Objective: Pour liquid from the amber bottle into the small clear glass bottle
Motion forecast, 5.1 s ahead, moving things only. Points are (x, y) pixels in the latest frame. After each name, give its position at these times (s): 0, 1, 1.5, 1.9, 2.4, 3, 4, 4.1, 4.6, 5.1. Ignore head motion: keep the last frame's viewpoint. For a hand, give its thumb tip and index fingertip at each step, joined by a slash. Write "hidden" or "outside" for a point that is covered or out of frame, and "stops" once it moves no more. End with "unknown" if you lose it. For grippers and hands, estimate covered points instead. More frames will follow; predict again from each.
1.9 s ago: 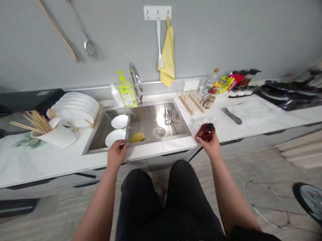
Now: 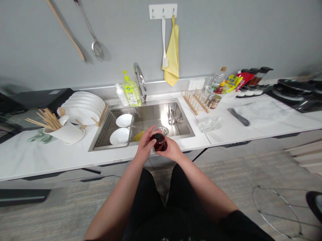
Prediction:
black bottle cap: (158, 138) (156, 137) (156, 135) (116, 139) (77, 153) stops
square clear glass bottle: (205, 126) (205, 126) (205, 126) (205, 126) (205, 126) (205, 126) (205, 126) (205, 126) (211, 130) (175, 164)
white pump top with tube: hidden hidden hidden hidden hidden hidden hidden hidden (200, 129) (176, 151)
left hand: (159, 139)/(156, 127) (163, 135)/(159, 129) (161, 135)/(157, 135) (117, 139)/(113, 140) (81, 154)/(76, 151) (121, 151)/(121, 145) (134, 143)/(133, 136) (134, 143)/(133, 136) (134, 143)/(134, 137) (167, 162)/(166, 145)
right hand: (156, 153)/(157, 138) (156, 153)/(158, 140) (156, 152)/(157, 140) (156, 153)/(158, 138) (156, 152)/(159, 139) (156, 154)/(158, 138) (201, 132)/(211, 126) (200, 131)/(210, 127) (204, 131)/(216, 127) (175, 167)/(179, 148)

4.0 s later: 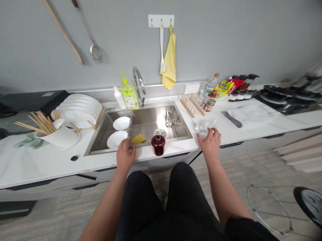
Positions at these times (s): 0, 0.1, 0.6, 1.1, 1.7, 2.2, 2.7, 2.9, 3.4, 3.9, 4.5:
square clear glass bottle: (203, 129) (203, 129) (209, 132) (177, 159) (161, 179) (161, 173) (162, 173) (163, 174) (162, 174) (165, 174) (166, 170)
white pump top with tube: hidden hidden (198, 131) (179, 156) (162, 178) (161, 173) (164, 173) (164, 175) (165, 174) (162, 174) (153, 167)
left hand: (133, 146)/(132, 139) (133, 146)/(132, 138) (133, 146)/(133, 139) (169, 164)/(167, 147) (161, 179)/(165, 167) (166, 176)/(160, 161) (162, 173)/(158, 152) (159, 173)/(156, 154) (161, 171)/(158, 153) (163, 171)/(161, 159) (155, 162)/(153, 150)
right hand: (198, 134)/(208, 128) (197, 133)/(207, 128) (201, 133)/(212, 129) (176, 168)/(180, 150) (160, 192)/(160, 164) (159, 184)/(161, 161) (161, 183)/(162, 159) (161, 186)/(161, 162) (161, 185)/(162, 160) (161, 187)/(161, 163) (161, 182)/(163, 159)

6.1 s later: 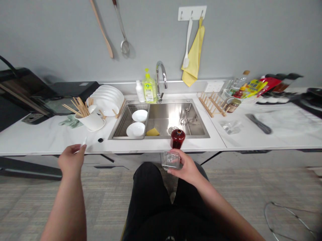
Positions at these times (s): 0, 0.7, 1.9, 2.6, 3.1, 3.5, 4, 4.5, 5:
amber glass bottle: (178, 139) (178, 139) (178, 139) (182, 131) (178, 110) (173, 115) stops
square clear glass bottle: (171, 161) (169, 161) (158, 164) (152, 146) (160, 107) (163, 108) (163, 112) stops
white pump top with tube: (83, 144) (89, 141) (93, 141) stops
left hand: (86, 145)/(81, 147) (94, 141)/(87, 141) (160, 176)/(153, 155) (154, 153)/(147, 138) (162, 112)/(157, 102) (164, 113)/(161, 106) stops
right hand: (167, 171)/(169, 153) (167, 172)/(168, 153) (178, 158)/(181, 145) (177, 137)/(183, 123) (176, 115)/(177, 103) (173, 122)/(171, 114) stops

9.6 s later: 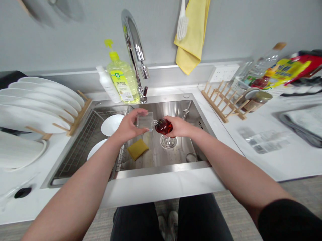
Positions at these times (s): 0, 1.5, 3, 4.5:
square clear glass bottle: (145, 121) (144, 122) (141, 118) (140, 112)
left hand: (150, 130)/(146, 112) (148, 132)/(146, 113) (146, 129)/(144, 108) (146, 125)/(150, 99)
right hand: (166, 138)/(161, 123) (165, 139)/(158, 124) (160, 140)/(155, 123) (156, 140)/(154, 117)

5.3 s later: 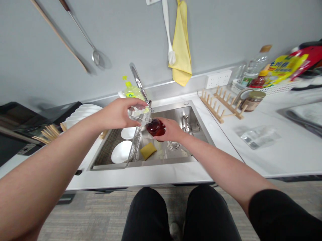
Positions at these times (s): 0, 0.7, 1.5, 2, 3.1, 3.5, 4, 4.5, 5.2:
amber glass bottle: (156, 128) (156, 127) (157, 126) (156, 126) (156, 126) (157, 126) (156, 126) (152, 137) (171, 166)
square clear glass bottle: (139, 114) (142, 112) (145, 109) (147, 108) (150, 107) (151, 107) (143, 112) (126, 132) (120, 163)
left hand: (141, 125)/(147, 107) (143, 122)/(149, 105) (146, 120)/(153, 102) (147, 118)/(154, 101) (149, 117)/(157, 101) (150, 117)/(158, 102) (146, 123)/(150, 104) (134, 140)/(125, 117) (121, 170)/(117, 154)
right hand: (154, 138)/(151, 121) (154, 137)/(151, 118) (153, 137)/(153, 117) (152, 137)/(153, 116) (153, 136)/(153, 116) (153, 136)/(154, 116) (153, 137)/(153, 117) (149, 148)/(147, 127) (166, 182)/(170, 148)

